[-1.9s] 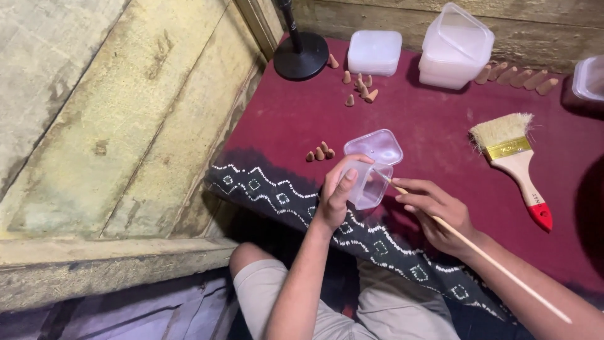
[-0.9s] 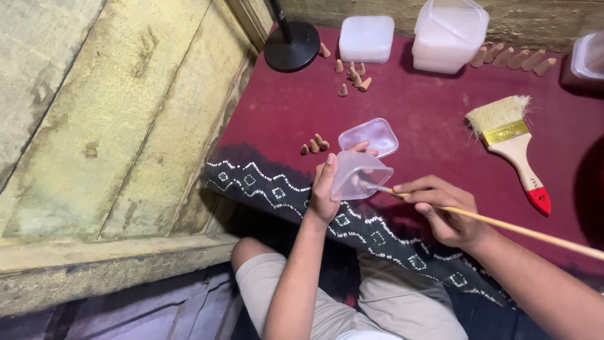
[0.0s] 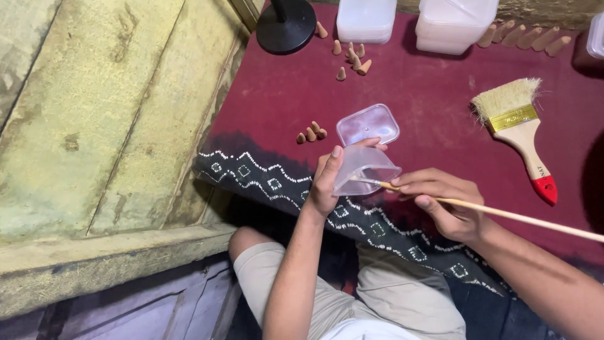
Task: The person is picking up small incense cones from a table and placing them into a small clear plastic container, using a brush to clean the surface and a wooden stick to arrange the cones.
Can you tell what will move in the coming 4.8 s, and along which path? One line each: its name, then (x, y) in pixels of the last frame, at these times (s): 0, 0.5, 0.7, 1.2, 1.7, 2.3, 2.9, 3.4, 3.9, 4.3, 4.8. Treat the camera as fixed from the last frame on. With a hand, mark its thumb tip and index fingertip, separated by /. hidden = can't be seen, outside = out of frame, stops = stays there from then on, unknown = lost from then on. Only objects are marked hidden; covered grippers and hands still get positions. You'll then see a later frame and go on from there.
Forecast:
small clear plastic container: (364, 171) (366, 172) (367, 170) (364, 169) (366, 172) (359, 167) (363, 168) (366, 170) (363, 170) (365, 178) (366, 185)
long thin wooden brush: (477, 207) (484, 201) (484, 210) (480, 208) (482, 218) (477, 209) (484, 192) (472, 195) (463, 213) (454, 215) (461, 215)
left hand: (339, 147)/(378, 137) (343, 152)/(380, 141) (344, 151)/(381, 141) (343, 148)/(379, 140) (352, 153)/(381, 147) (334, 152)/(360, 147) (346, 154)/(364, 149) (346, 157)/(367, 149) (336, 162)/(357, 157) (333, 159)/(352, 154) (337, 151)/(376, 167)
right hand: (417, 193)/(399, 189) (408, 191)/(398, 195) (414, 185)/(402, 182) (410, 186)/(399, 181) (413, 201)/(400, 198) (431, 200)/(419, 189) (421, 190)/(416, 187) (407, 189)/(398, 189) (401, 197)/(391, 195) (410, 201)/(397, 201) (403, 204)/(393, 211)

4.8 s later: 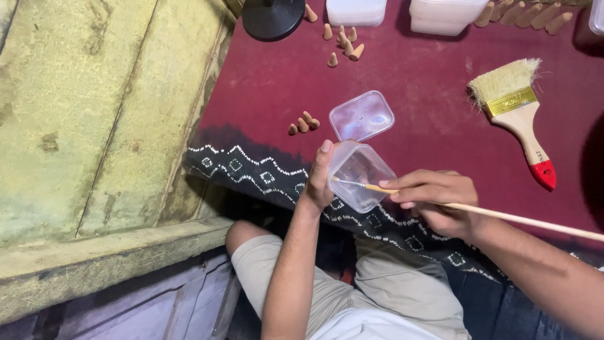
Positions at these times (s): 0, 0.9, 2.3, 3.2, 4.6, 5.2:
small clear plastic container: (361, 176) (361, 167) (362, 160) (364, 165) stops
long thin wooden brush: (460, 206) (441, 221) (489, 203) (469, 178) (488, 186) (470, 195)
left hand: (330, 142)/(371, 157) (317, 131)/(368, 143) (326, 153)/(357, 142) (334, 155)/(372, 138) (326, 147)/(368, 136) (330, 147)/(372, 143)
right hand: (399, 196)/(389, 203) (401, 184)/(384, 186) (421, 184)/(413, 179) (404, 179)/(397, 180) (407, 174)/(400, 172) (395, 190)/(387, 192)

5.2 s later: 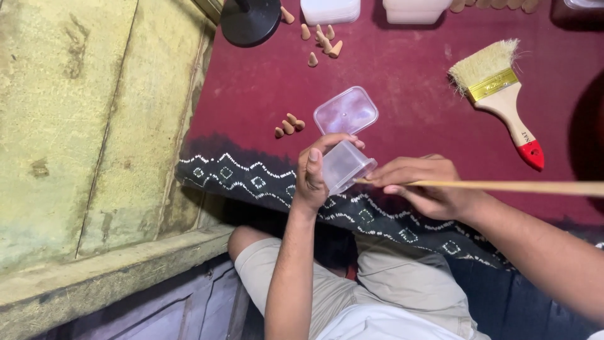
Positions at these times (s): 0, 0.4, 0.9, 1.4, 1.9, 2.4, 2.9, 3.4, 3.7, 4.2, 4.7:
small clear plastic container: (346, 167) (346, 166) (346, 166) (344, 166) (341, 170) (345, 172) (335, 172) (344, 167) (348, 168) (349, 160) (350, 150)
long thin wooden brush: (453, 184) (461, 186) (454, 191) (457, 201) (452, 211) (443, 213) (457, 207) (429, 218) (438, 219) (449, 220) (434, 211)
left hand: (312, 149)/(356, 141) (312, 149)/(355, 140) (311, 149)/(354, 141) (308, 148)/(354, 140) (306, 146)/(358, 146) (314, 148)/(362, 150) (298, 145)/(352, 150) (303, 145)/(360, 136) (316, 155)/(361, 138) (321, 158)/(346, 135) (318, 138)/(353, 128)
right hand: (379, 186)/(372, 188) (387, 193)/(381, 196) (383, 191)/(376, 191) (384, 190)/(372, 198) (385, 199)/(368, 199) (371, 199)/(364, 201) (376, 197)/(367, 198) (375, 203)/(364, 200) (376, 202)/(365, 202) (391, 191)/(386, 183) (378, 188)/(376, 186)

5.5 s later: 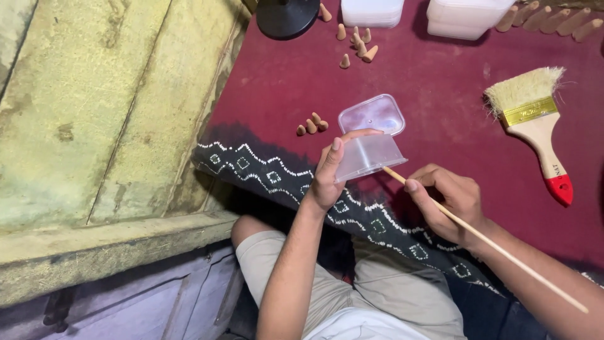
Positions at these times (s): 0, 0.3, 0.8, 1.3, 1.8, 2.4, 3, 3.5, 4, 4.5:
small clear plastic container: (369, 157) (369, 159) (369, 163) (374, 165) (377, 160) (367, 167) (354, 174) (369, 167) (368, 159) (366, 163)
long thin wooden brush: (466, 227) (481, 206) (472, 221) (452, 231) (460, 224) (464, 228) (453, 263) (421, 271) (439, 246) (458, 229)
left hand: (335, 139)/(377, 129) (335, 141)/(378, 132) (336, 140)/(379, 137) (339, 138)/(389, 137) (355, 150)/(387, 125) (330, 150)/(388, 138) (321, 144)/(363, 167) (358, 150)/(360, 169) (351, 144)/(368, 158) (346, 139)/(377, 126)
right hand: (409, 178)/(415, 194) (429, 170)/(432, 204) (410, 182)/(413, 199) (397, 214)/(387, 201) (409, 209)/(390, 191) (412, 207)/(394, 198) (407, 214)/(402, 203) (382, 211)/(388, 215) (389, 190)/(393, 192) (411, 180)/(412, 189)

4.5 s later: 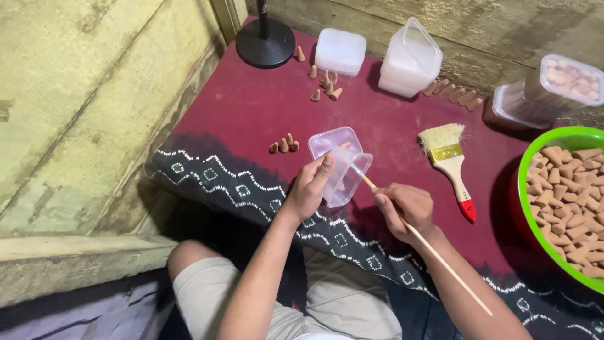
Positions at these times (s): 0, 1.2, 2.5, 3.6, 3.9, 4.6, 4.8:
small clear plastic container: (343, 177) (347, 175) (338, 175) (336, 168) (348, 172) (340, 190) (331, 189)
long thin wooden brush: (415, 233) (446, 222) (387, 165) stops
wide paintbrush with red-tipped handle: (449, 165) (449, 165) (444, 168) (371, 186) (369, 194) (366, 193) (360, 191)
left hand: (332, 154)/(351, 148) (332, 153)/(353, 152) (322, 155)/(339, 144) (319, 151)/(331, 130) (337, 164)/(348, 140) (333, 171)/(344, 169) (328, 172)/(323, 157)
right hand: (378, 194)/(376, 203) (391, 192)/(382, 183) (424, 163)/(446, 146) (381, 196)/(385, 168) (378, 206)/(374, 174) (376, 207)/(367, 198) (387, 203)/(362, 199)

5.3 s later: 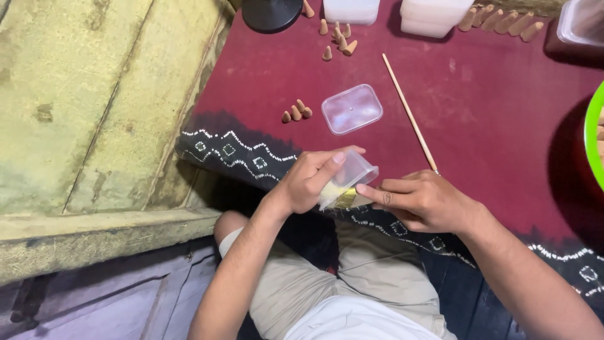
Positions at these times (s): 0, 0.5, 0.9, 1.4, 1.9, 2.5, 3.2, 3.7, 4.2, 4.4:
small clear plastic container: (346, 177) (317, 156) (347, 178) (320, 157) (341, 190) (321, 175) (337, 187) (297, 160) (319, 153) (323, 160)
wide paintbrush with red-tipped handle: (362, 196) (371, 158) (359, 200) (366, 161) (353, 210) (361, 177) (353, 203) (386, 176) (453, 138) (450, 155)
left hand: (340, 155)/(362, 150) (299, 136)/(321, 116) (340, 155)/(362, 150) (313, 145)/(317, 124) (347, 172)/(359, 167) (315, 165)/(322, 137) (337, 167)/(349, 150) (274, 143)/(297, 119) (314, 179)/(294, 136) (320, 190)/(296, 144)
right hand: (381, 200)/(359, 190) (387, 170)/(373, 149) (371, 201)/(352, 188) (374, 178)/(363, 144) (370, 210)/(352, 199) (370, 186)/(357, 160) (366, 207)/(353, 198) (394, 185)/(383, 155) (456, 154)/(458, 121) (457, 176)/(449, 135)

